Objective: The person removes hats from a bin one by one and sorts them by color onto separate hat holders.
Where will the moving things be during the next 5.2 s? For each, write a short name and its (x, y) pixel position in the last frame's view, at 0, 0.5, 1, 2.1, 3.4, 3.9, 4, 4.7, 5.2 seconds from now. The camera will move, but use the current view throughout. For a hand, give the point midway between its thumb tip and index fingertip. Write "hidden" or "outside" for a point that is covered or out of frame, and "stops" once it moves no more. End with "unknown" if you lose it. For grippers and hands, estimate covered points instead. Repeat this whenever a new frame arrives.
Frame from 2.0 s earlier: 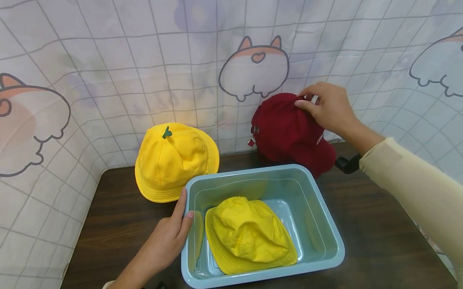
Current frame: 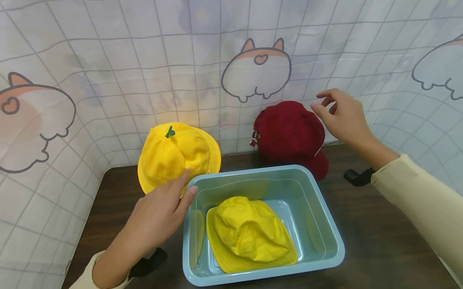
left hand: (197, 177) (225, 136) (249, 120) (255, 135) (253, 139) (254, 133) (253, 130) (221, 141) (192, 174)
right hand: (310, 103) (340, 103) (339, 129) (321, 163) (313, 165) (316, 160) (319, 155) (313, 126) (270, 160)

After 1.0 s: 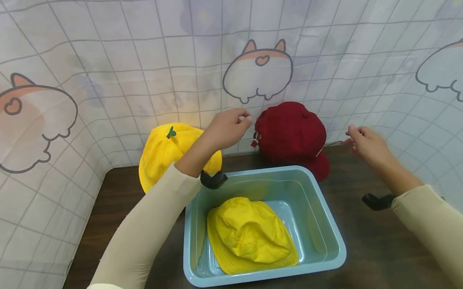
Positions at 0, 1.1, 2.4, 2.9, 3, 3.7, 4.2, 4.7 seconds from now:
left hand: (251, 121) (257, 136) (254, 141) (255, 134) (255, 131) (222, 142) (192, 175) (193, 188)
right hand: (341, 130) (322, 164) (315, 167) (318, 161) (320, 156) (315, 127) (271, 162) (246, 196)

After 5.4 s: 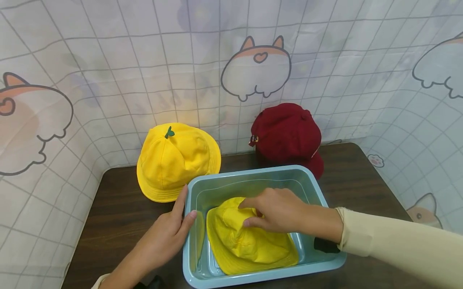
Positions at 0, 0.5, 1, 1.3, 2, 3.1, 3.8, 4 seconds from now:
plain yellow bucket hat: (250, 236) (249, 236) (249, 237) (249, 235) (247, 232) (246, 211) (227, 154) (216, 137)
right hand: (240, 215) (241, 216) (242, 217) (242, 215) (243, 210) (241, 171) (234, 113) (220, 93)

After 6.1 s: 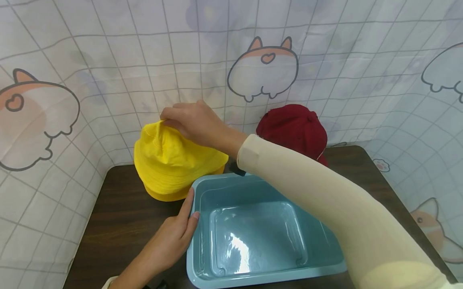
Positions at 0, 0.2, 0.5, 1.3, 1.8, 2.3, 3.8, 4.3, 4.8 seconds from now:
left hand: (199, 198) (200, 197) (194, 195) (134, 155) (143, 149) (145, 155) (152, 134) unknown
right hand: (165, 124) (168, 123) (181, 108) (229, 125) (221, 143) (223, 150) (219, 166) stops

